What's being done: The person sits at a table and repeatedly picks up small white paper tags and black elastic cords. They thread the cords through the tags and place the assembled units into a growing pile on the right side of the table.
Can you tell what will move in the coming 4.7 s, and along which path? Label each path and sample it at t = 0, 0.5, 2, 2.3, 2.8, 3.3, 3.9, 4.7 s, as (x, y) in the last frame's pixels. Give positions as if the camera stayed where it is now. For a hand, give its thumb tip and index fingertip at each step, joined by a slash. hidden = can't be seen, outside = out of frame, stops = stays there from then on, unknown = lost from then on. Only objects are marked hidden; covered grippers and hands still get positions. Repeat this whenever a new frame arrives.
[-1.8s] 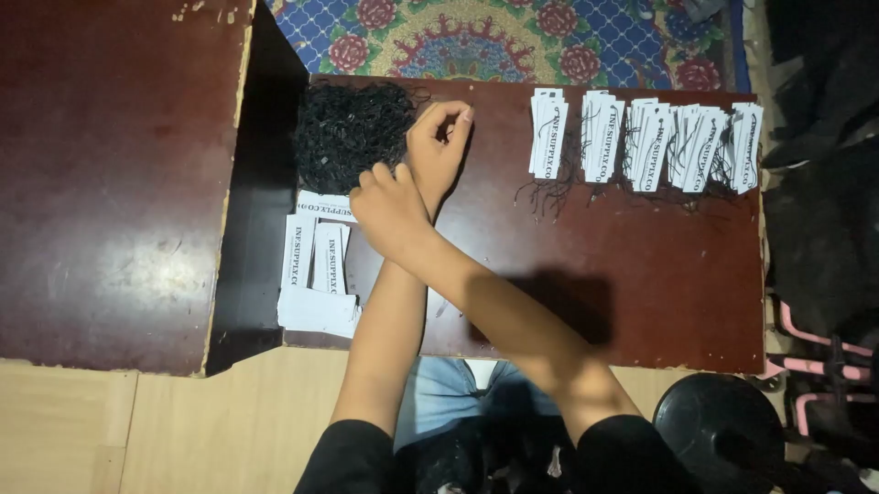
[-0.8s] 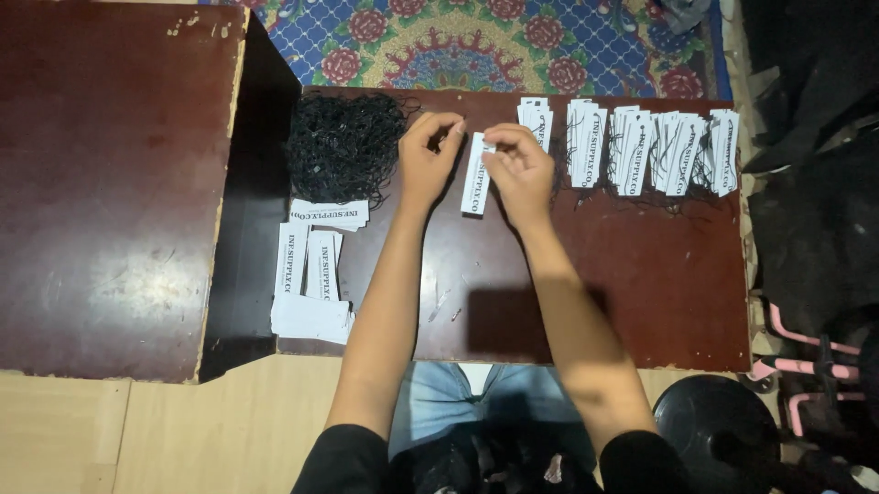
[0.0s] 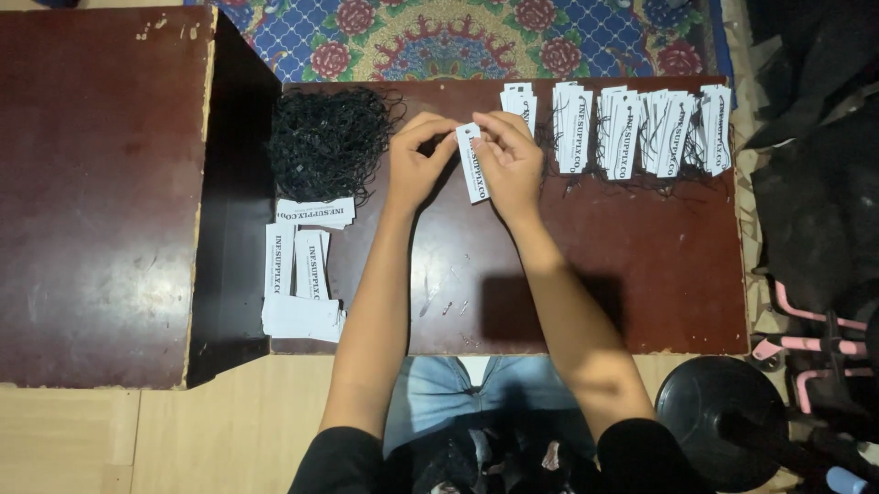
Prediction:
white printed paper tag: (474, 162) (468, 166) (428, 125) (444, 125) (583, 119) (582, 122) stops
black elastic cord: (463, 130) (468, 136) (453, 159) (465, 162) hidden hidden hidden hidden
black elastic cord: hidden hidden hidden hidden hidden hidden (394, 142) (446, 143)
left hand: (462, 132)/(465, 126) (465, 137)/(470, 130) (404, 105)/(405, 103) (416, 108)/(416, 98) (400, 108)/(417, 102) (375, 106)/(393, 100) (310, 117)/(340, 115) (408, 108)/(415, 111)
right hand: (476, 140)/(476, 116) (476, 134)/(481, 116) (434, 158)/(448, 139) (447, 160)/(467, 144) (574, 153)/(594, 155) (565, 140)/(595, 133) (406, 153)/(403, 150) (486, 135)/(478, 124)

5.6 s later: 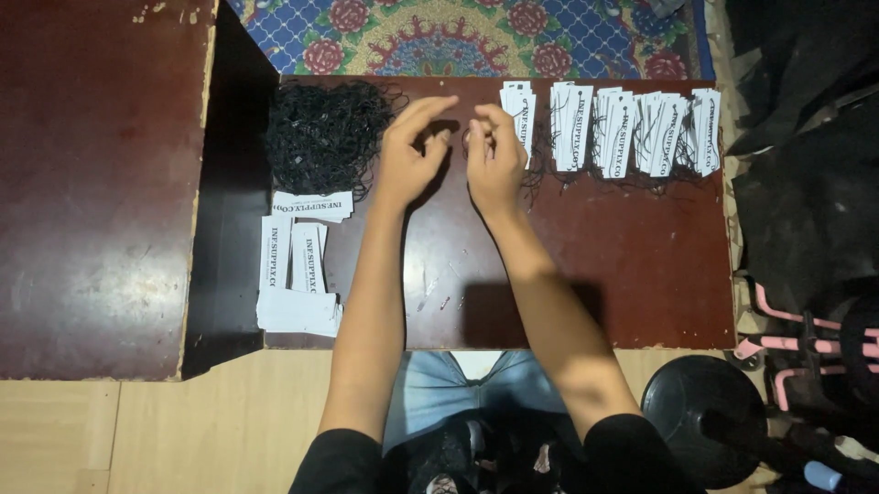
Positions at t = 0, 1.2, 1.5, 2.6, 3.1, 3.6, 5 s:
white printed paper tag: (312, 204) (311, 206) (311, 206) (508, 106) (484, 138) (474, 137) (435, 132)
black elastic cord: (460, 133) (470, 170) (467, 172) (433, 160) (461, 150) hidden (446, 155)
left hand: (446, 131)/(458, 99) (454, 112)/(455, 123) (452, 113)/(453, 124) (387, 100)/(402, 114) (457, 119)/(462, 128) (466, 123)/(467, 129) (413, 102)/(416, 104)
right hand: (477, 121)/(476, 111) (351, 196)/(356, 209) (353, 189)/(360, 207) (525, 127)/(533, 131) (490, 124)/(490, 114) (474, 127)/(473, 107) (459, 166)/(462, 178)

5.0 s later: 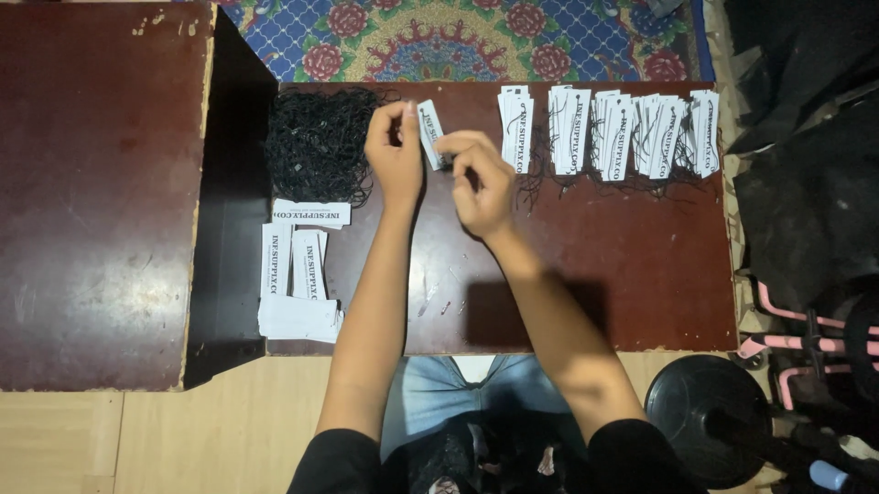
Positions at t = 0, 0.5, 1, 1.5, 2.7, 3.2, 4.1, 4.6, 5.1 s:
white printed paper tag: (433, 136) (430, 132) (445, 119) (581, 116) (574, 129) stops
black elastic cord: (445, 159) (452, 161) (466, 161) hidden hidden hidden hidden hidden hidden
black elastic cord: hidden hidden hidden hidden (405, 155) (437, 143) (413, 159) (430, 144) hidden
left hand: (411, 106)/(414, 109) (398, 106)/(404, 106) (396, 105)/(406, 101) (404, 103)/(412, 100) (357, 103)/(360, 95) (426, 116)/(433, 161) (409, 106)/(417, 105) (428, 111)/(434, 112) (434, 116)/(441, 118)
right hand: (458, 170)/(461, 182) (445, 160)/(446, 156) (446, 150)/(461, 148) (565, 148)/(583, 147) (416, 171)/(414, 159) (453, 143)/(447, 144) (408, 219)/(407, 225) (340, 209)/(342, 211) (350, 205)/(343, 205)

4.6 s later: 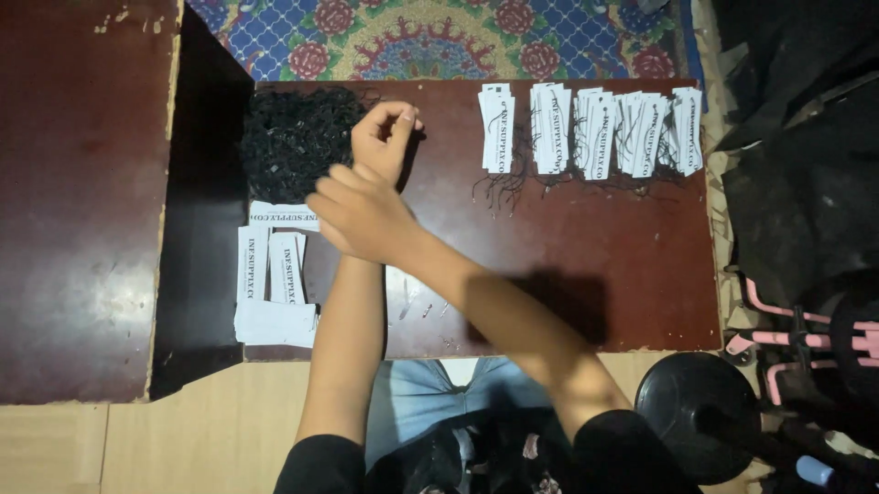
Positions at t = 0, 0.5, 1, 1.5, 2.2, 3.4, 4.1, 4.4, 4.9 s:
white printed paper tag: (287, 215) (287, 216) (287, 210) (423, 144) (470, 154) (460, 152) (435, 136) (425, 133) (433, 135)
left hand: (410, 109)/(416, 110) (416, 114)/(424, 116) (414, 113)/(422, 111) (421, 116)/(426, 118) (439, 130)/(438, 124) (449, 140)/(453, 131) (416, 113)/(421, 113) (403, 107)/(408, 106) (411, 108)/(418, 110)
right hand: (319, 210)/(321, 211) (332, 205)/(325, 205) (316, 196)/(319, 195) (454, 139)/(450, 132) (466, 138)/(469, 127) (455, 139)/(448, 124) (447, 158)/(444, 167) (435, 163)/(432, 162) (423, 169)/(451, 146)

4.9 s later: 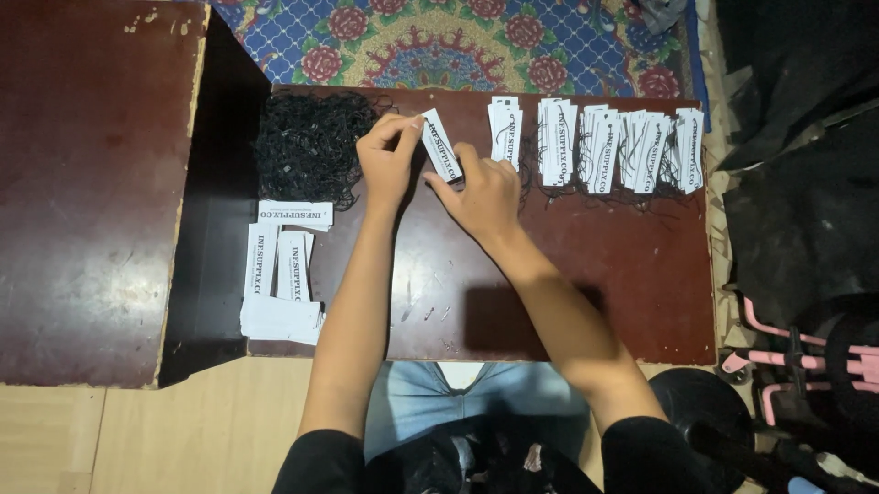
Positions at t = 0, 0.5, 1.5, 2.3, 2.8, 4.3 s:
white printed paper tag: (439, 145) (519, 106) (690, 150) stops
left hand: (420, 119)/(426, 121) (415, 110)/(429, 116) (432, 118)/(439, 125) (418, 114)/(430, 122) (330, 104)/(352, 102) (392, 113)/(408, 122)
right hand: (429, 178)/(457, 157) (508, 137)/(533, 116) (676, 177)/(701, 172) (679, 160)/(714, 167) (495, 151)/(497, 172) (397, 201)/(403, 209)

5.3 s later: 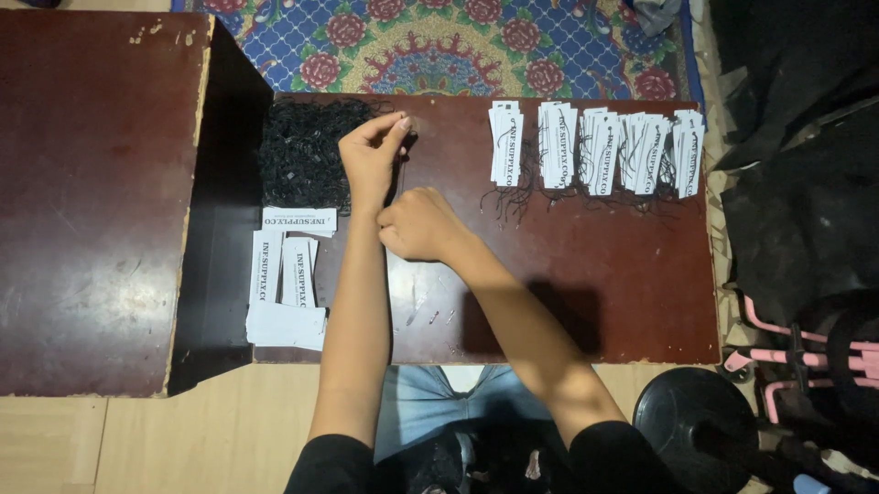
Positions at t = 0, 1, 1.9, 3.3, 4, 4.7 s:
white printed paper tag: (299, 220) (299, 220) (295, 218) (293, 206) (452, 167) (463, 162)
black elastic cord: (404, 174) (414, 195) (438, 186) (437, 186) (439, 185) (440, 195)
left hand: (408, 122)/(403, 114) (442, 144)/(438, 140) (439, 140)/(435, 136) (425, 131)/(422, 128) (424, 126)/(425, 120) (445, 139)/(448, 136)
right hand: (391, 231)/(406, 236) (318, 232)/(326, 233) (335, 213)/(319, 210) (322, 205)/(320, 215) (474, 152)/(466, 160) (454, 143)/(459, 139)

